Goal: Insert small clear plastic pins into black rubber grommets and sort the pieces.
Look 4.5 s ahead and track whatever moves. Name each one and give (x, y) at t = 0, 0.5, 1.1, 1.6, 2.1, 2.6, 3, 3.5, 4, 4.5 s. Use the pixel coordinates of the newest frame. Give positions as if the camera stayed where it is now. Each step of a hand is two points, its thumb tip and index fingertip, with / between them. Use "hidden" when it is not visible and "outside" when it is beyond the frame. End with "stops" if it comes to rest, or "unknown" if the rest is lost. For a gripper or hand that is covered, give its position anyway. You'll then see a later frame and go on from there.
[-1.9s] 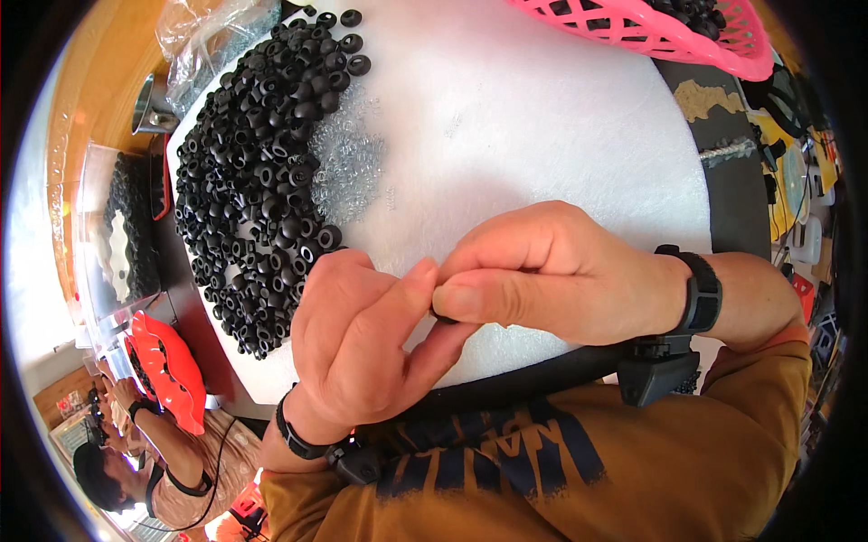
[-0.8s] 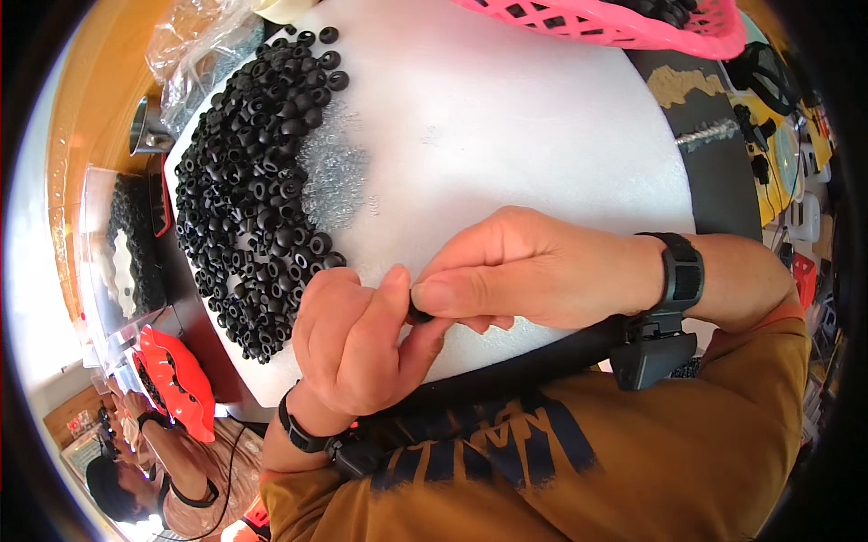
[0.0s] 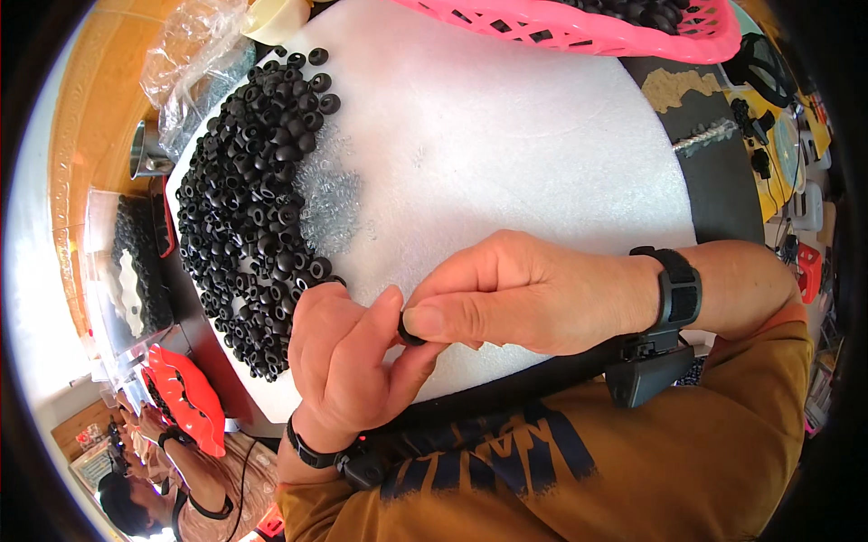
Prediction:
black rubber grommet: (411, 331) (414, 328) (430, 328) (422, 335) (414, 327) (417, 330) (425, 331) (417, 334) (408, 336) hidden
left hand: (436, 325)/(396, 291) (440, 325)/(407, 291) (459, 320)/(399, 285) (464, 332)/(388, 304) (462, 333)/(387, 300) (454, 331)/(387, 299) (454, 335)/(397, 310) (440, 335)/(395, 311) (441, 337)/(394, 299) (364, 193)/(354, 185)
right hand: (418, 317)/(429, 355) (424, 311)/(430, 347) (435, 314)/(412, 332) (428, 322)/(408, 342) (434, 323)/(407, 339) (439, 339)/(422, 342) (436, 339)/(442, 338) (428, 329)/(430, 349) (420, 338)/(424, 350) unknown

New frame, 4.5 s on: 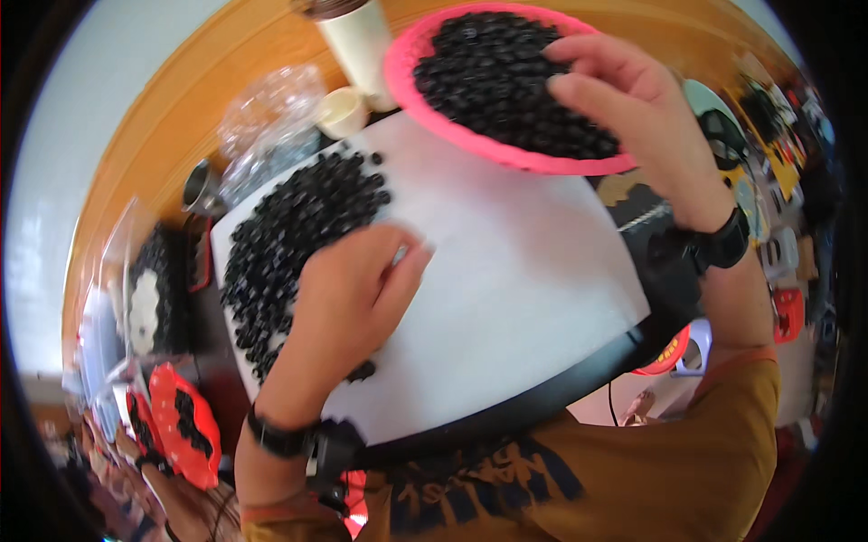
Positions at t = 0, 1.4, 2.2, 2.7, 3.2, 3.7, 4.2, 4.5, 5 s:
left hand: (418, 258)/(409, 253) (298, 155)/(304, 156) (286, 180)/(300, 177) (221, 285)/(240, 277) (230, 243)/(240, 241) (298, 175)/(309, 173) (273, 250)/(278, 253) (357, 368)/(356, 337) (534, 382)/(505, 316)
right hand: (564, 87)/(551, 59) (345, 384)/(337, 362) (350, 416)/(340, 383) (357, 385)/(342, 356) (333, 380)/(329, 357) (343, 404)/(310, 385) (353, 364)/(310, 352) (361, 227)/(331, 247) (316, 256)/(347, 263)

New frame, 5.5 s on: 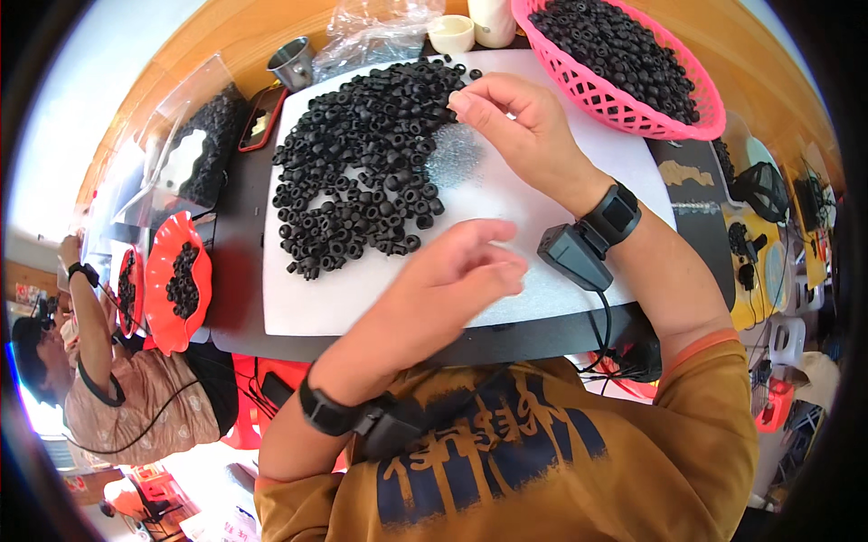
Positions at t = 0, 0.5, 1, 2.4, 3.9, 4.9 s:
black rubber grommet: (411, 244) (411, 244) (411, 244) (413, 241) (504, 94) (500, 106)
left hand: (509, 267)/(514, 235) (224, 266)/(245, 247) (214, 277)/(229, 266) (405, 272)/(408, 238) (416, 136)/(416, 114) (448, 181)/(460, 164)
right hand: (457, 110)/(463, 117) (454, 108)/(452, 118) (456, 115)/(460, 124) (486, 158)/(471, 171) (514, 104)/(489, 104) (515, 107)/(490, 114)

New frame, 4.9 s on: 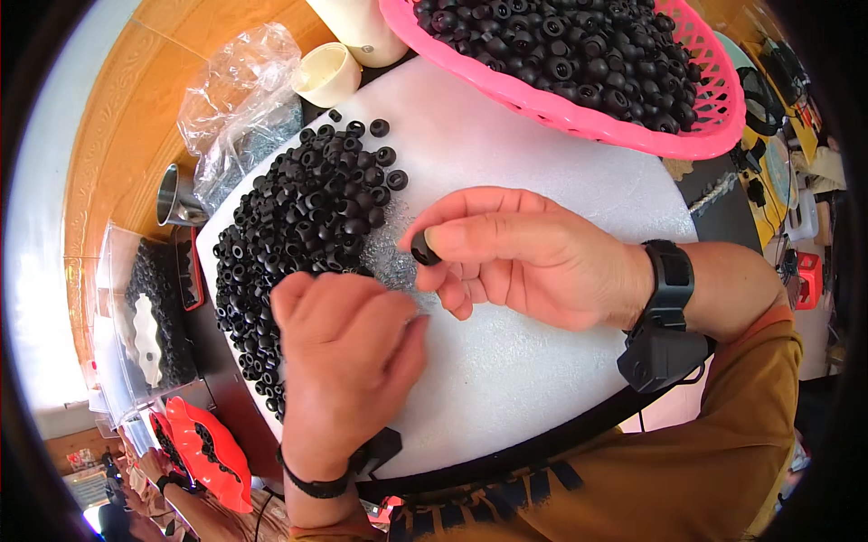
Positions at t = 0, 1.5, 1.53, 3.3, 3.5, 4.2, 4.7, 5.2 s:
black rubber grommet: (426, 247) (477, 504) (478, 507) (466, 478) (446, 486) (442, 459) stops
small black plug pin: hidden hidden hidden (423, 488) (420, 481) (427, 462) stops
left hand: (404, 328)/(409, 315) (493, 509)/(472, 513) (494, 511)/(474, 515) (423, 496)/(407, 476) (420, 490)/(403, 472) (426, 468)/(415, 457) stops
right hand: (450, 230)/(417, 244) (499, 503)/(472, 505) (499, 507)/(472, 508) (475, 490)/(449, 472) (460, 496)/(434, 480) (460, 471)/(428, 453) stops

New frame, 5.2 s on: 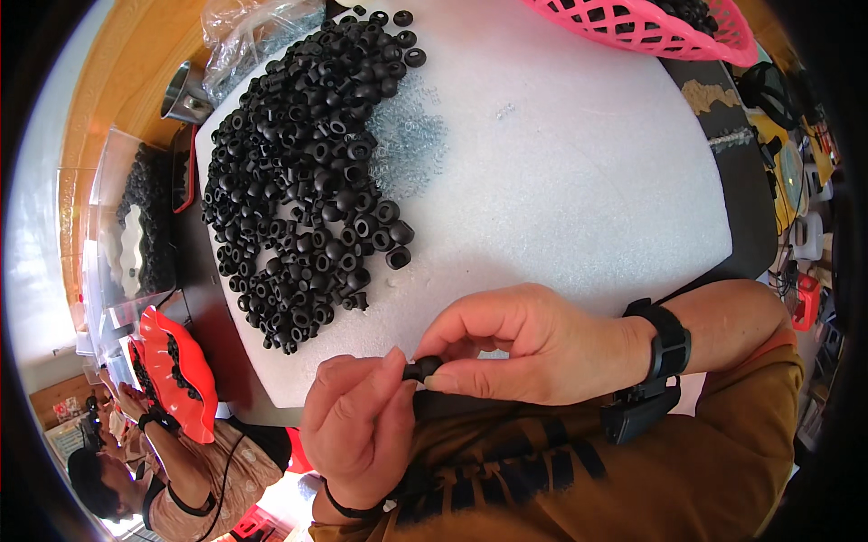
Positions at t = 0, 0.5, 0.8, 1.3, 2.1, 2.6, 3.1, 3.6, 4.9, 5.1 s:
black rubber grommet: (429, 367) (431, 369) (431, 375) (429, 383) (430, 377) (431, 378) (429, 379) (433, 375) (426, 386) (429, 392)
left hand: (406, 382)/(398, 356) (407, 382)/(405, 353) (405, 387)/(403, 354) (403, 393)/(396, 366) (407, 389)/(396, 366) (409, 389)/(402, 364) (424, 382)/(398, 357) (428, 374)/(410, 349) (451, 387)/(392, 377) (453, 389)/(399, 383)
right hand: (446, 388)/(420, 363) (447, 386)/(435, 367) (448, 391)/(433, 370) (451, 396)/(440, 375) (451, 396)/(437, 372) (448, 396)/(432, 372) (445, 397)/(426, 381) (448, 391)/(425, 380) (447, 398)/(434, 405) (450, 405)/(442, 411)

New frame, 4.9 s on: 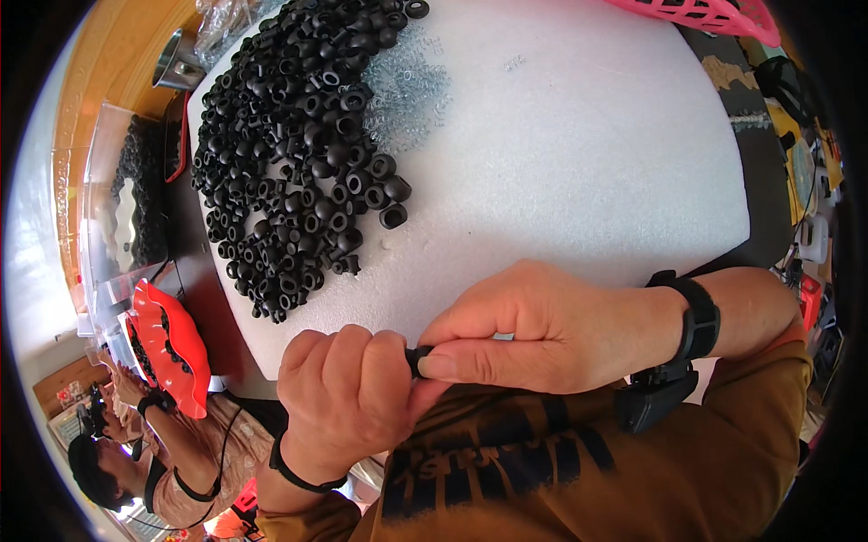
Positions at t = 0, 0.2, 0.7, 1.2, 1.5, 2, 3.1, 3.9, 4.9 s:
black rubber grommet: (393, 215) (393, 215) (393, 215) (393, 215) (393, 215) (393, 215) (393, 215) (398, 213) (426, 342)
left hand: (449, 362)/(385, 349) (451, 364)/(393, 356) (456, 368)/(386, 362) (454, 360)/(392, 363) (452, 350)/(397, 362) (454, 358)/(405, 366) (361, 346)/(350, 345) (401, 236)/(385, 215) (366, 353)/(349, 347)
right hand: (444, 376)/(429, 382) (447, 383)/(438, 388) (448, 381)/(439, 383) (450, 378)/(445, 385) (443, 364)/(438, 379) (450, 375)/(445, 381) (531, 37)/(473, 87) (458, 146)/(429, 177) (448, 321)/(438, 334)

